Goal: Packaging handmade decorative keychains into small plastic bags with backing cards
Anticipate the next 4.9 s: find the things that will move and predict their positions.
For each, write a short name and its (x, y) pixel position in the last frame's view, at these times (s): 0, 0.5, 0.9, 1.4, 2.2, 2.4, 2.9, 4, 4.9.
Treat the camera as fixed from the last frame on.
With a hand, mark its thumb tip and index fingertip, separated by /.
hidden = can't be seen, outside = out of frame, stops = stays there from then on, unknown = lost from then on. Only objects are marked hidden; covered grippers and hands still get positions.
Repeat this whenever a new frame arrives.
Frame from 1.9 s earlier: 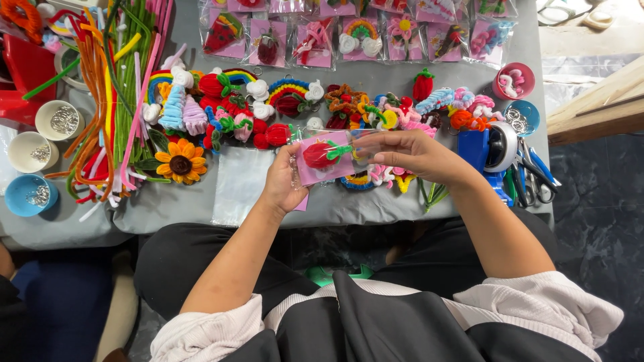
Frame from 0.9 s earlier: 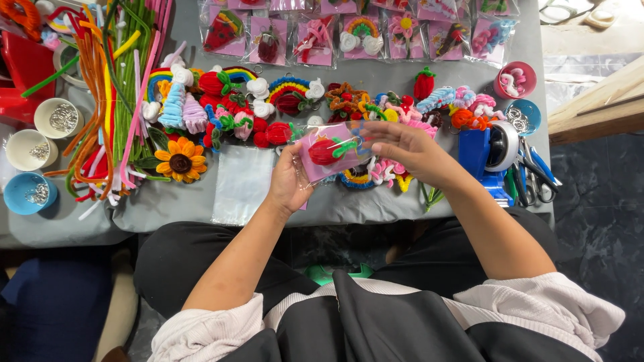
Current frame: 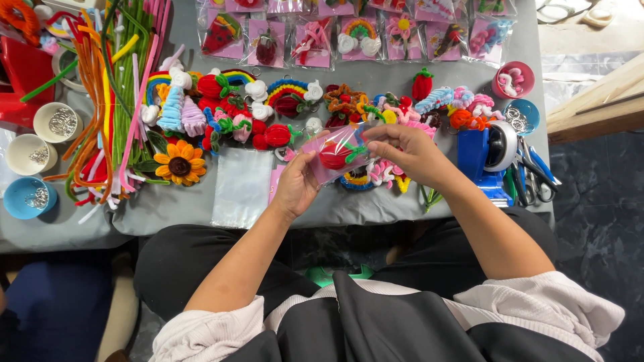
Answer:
clear bag with red keychain and pink backing card: (337, 154) (338, 155) (344, 162) (337, 166) (331, 175) (329, 172) (323, 169) (329, 182) (331, 179)
left hand: (314, 152)/(324, 133) (317, 151)/(326, 139) (334, 165)/(335, 138) (320, 149)/(326, 143) (325, 159)/(327, 154) (321, 153)/(322, 148) (309, 149)/(309, 148) (324, 155)/(324, 151) (323, 155)/(323, 153)
right hand: (370, 147)/(362, 134) (362, 156)/(353, 141) (367, 152)/(362, 137) (360, 148)/(348, 137) (353, 158)/(337, 150) (353, 165)/(346, 143) (369, 138)/(363, 127) (354, 176)/(346, 172) (355, 189)/(343, 180)

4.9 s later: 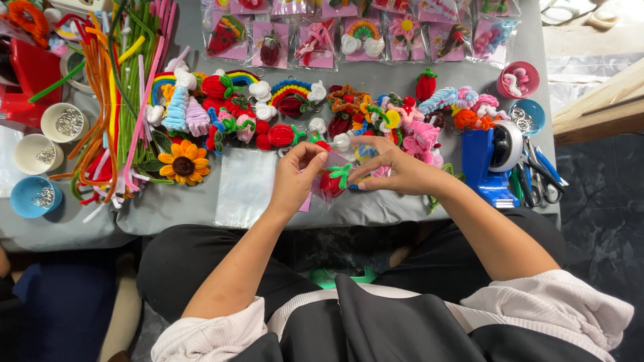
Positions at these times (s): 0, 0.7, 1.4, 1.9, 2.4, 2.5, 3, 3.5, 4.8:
clear bag with red keychain and pink backing card: (333, 179) (334, 171) (339, 168) (340, 182) (341, 181) (342, 182) (336, 181) (333, 181) (325, 169)
left hand: (325, 155)/(326, 152) (318, 150)/(320, 150) (317, 148)/(321, 149) (315, 149)/(320, 155) (329, 157)/(331, 163) (333, 160)/(333, 165) (330, 157)/(330, 161) (328, 154)/(325, 156) (296, 142)/(306, 151)
right hand: (358, 189)/(346, 180) (366, 164)/(362, 162) (366, 150)/(370, 127) (376, 150)/(371, 147) (371, 158)/(360, 162) (365, 159)/(359, 162) (350, 172)/(350, 172) (345, 177)/(343, 178) (349, 157)/(350, 153)

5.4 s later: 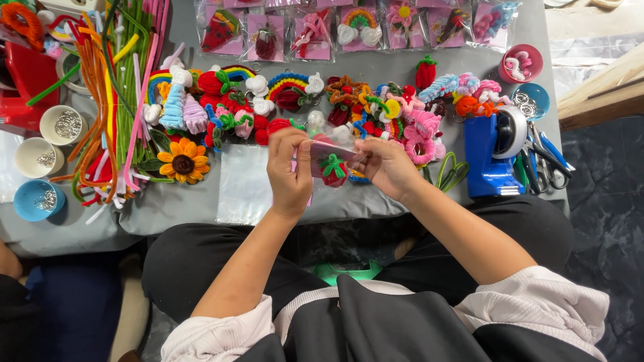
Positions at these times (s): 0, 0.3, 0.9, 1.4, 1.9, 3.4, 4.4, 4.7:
left hand: (302, 140)/(309, 147) (316, 150)/(320, 161) (300, 133)/(309, 141) (315, 140)/(314, 138) (315, 141)/(314, 145) (308, 134)/(310, 135) (306, 133)/(307, 131) (300, 131)/(304, 132)
right hand: (357, 142)/(364, 154) (352, 154)/(359, 161) (342, 158)/(341, 158) (352, 147)/(351, 156) (347, 152)/(351, 160) (347, 147)/(353, 154) (349, 145)/(353, 156) (353, 148)/(350, 154)

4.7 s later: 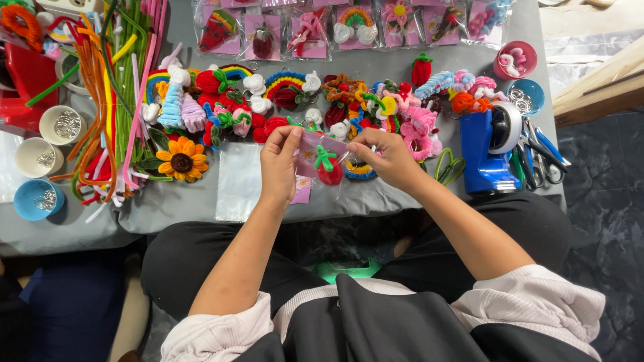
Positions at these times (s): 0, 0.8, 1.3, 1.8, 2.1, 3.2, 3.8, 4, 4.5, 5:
clear bag with red keychain and pink backing card: (323, 160) (317, 176) (336, 162) (339, 160) (339, 162) (351, 168) (341, 159) stops
left hand: (297, 129)/(301, 130) (327, 153)/(344, 159) (325, 146)/(323, 133) (315, 137)/(315, 144) (314, 139)/(310, 138) (335, 158)/(332, 156) (317, 148)/(313, 149) stops
right hand: (350, 145)/(347, 152) (343, 160)/(341, 160) (357, 146)/(354, 146) (357, 146)/(354, 145) (357, 149)/(354, 147) (389, 156)/(382, 136) (523, 175)/(518, 176) (513, 177)/(513, 172) (514, 186)/(517, 185) (512, 195)/(513, 196)

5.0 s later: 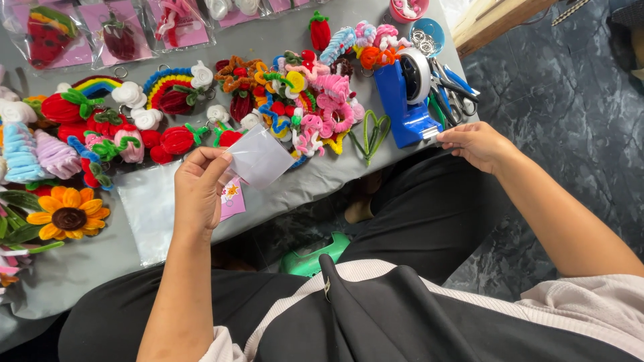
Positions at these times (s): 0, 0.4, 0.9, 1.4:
clear bag with red keychain and pink backing card: (260, 158) (260, 157) (252, 148) (250, 147)
small piece of clear tape: (434, 140) (421, 152) (295, 150) (258, 150)
right hand: (438, 139)/(439, 139) (425, 150)/(424, 149) (298, 152)/(298, 150) (262, 152)/(261, 150)

